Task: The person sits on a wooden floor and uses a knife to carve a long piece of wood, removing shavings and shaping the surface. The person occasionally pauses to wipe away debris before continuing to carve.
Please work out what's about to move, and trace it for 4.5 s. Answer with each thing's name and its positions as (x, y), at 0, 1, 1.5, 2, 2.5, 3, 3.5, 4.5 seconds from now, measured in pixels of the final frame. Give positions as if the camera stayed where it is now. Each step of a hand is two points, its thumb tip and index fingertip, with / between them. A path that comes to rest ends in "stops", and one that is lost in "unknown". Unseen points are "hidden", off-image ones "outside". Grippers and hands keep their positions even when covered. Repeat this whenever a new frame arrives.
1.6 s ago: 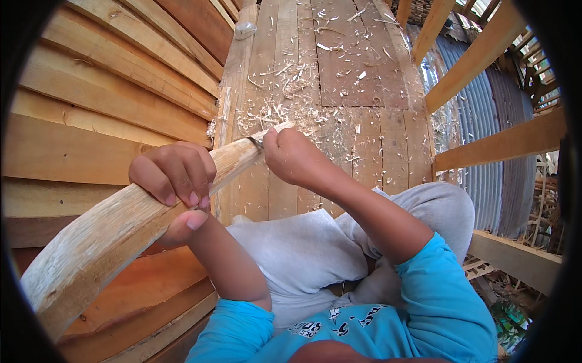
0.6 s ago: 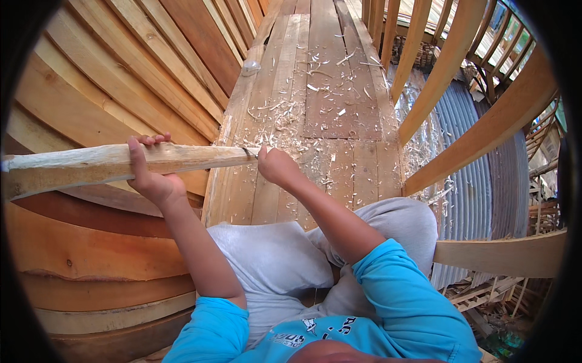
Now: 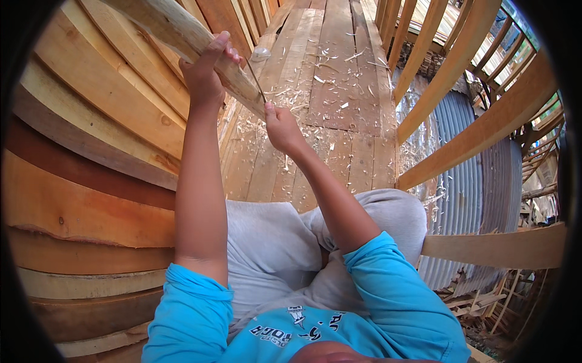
long pale wooden stick: (193, 41) (225, 13) (252, 4) (234, 8) (248, 8) (222, 15) stops
carving knife: (260, 89) (278, 94) (278, 85) (275, 83) (294, 110) (280, 108) (279, 104) (274, 100)
left hand: (222, 37)/(220, 40) (254, 9)/(248, 12) (280, 10)/(275, 14) (260, 9)/(255, 12) (269, 11)/(263, 13) (249, 13)/(244, 17) (249, 14)/(245, 18) (252, 16)/(248, 21)
right hand: (269, 105)/(273, 128) (283, 106)/(280, 126) (284, 106)/(277, 123) (281, 103)/(277, 122) (294, 111)/(291, 128) (283, 112)/(279, 129) (282, 107)/(279, 125) (279, 103)/(276, 125)

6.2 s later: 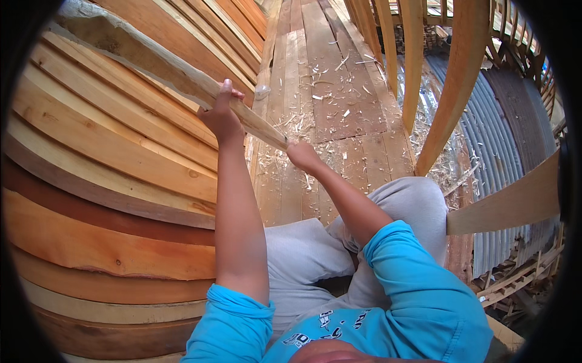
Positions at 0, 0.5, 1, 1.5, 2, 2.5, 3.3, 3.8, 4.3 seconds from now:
long pale wooden stick: (209, 93) (191, 104) (178, 114) (186, 107) (181, 110) (183, 109) (169, 176) (169, 182) (167, 182)
carving knife: (286, 139) (251, 126) (267, 141) (294, 155) (254, 134) (273, 137) (297, 159) (272, 163) (255, 159)
left hand: (224, 84)/(221, 86) (209, 93)/(208, 97) (193, 102)/(193, 107) (201, 94)/(200, 100) (198, 97)/(197, 101) (199, 99)/(198, 101) (175, 176)/(179, 174) (181, 186)/(182, 182) (177, 187)/(179, 183)
right hand: (283, 138)/(288, 155) (263, 135)/(271, 156) (269, 143)/(277, 163) (290, 150)/(293, 169) (265, 142)/(274, 160) (280, 147)/(287, 163) (293, 161)/(304, 174) (279, 165)/(292, 182) (264, 167)/(281, 183)

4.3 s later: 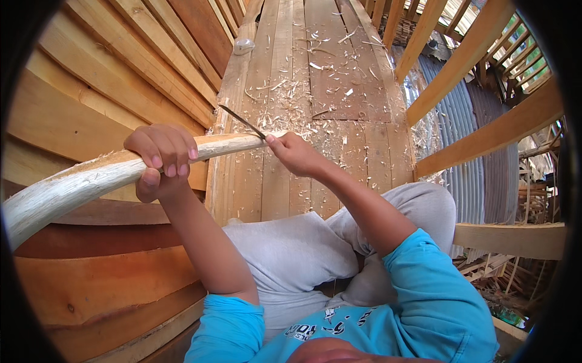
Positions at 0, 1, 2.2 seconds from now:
carving knife: (251, 127) (255, 126) (266, 141)

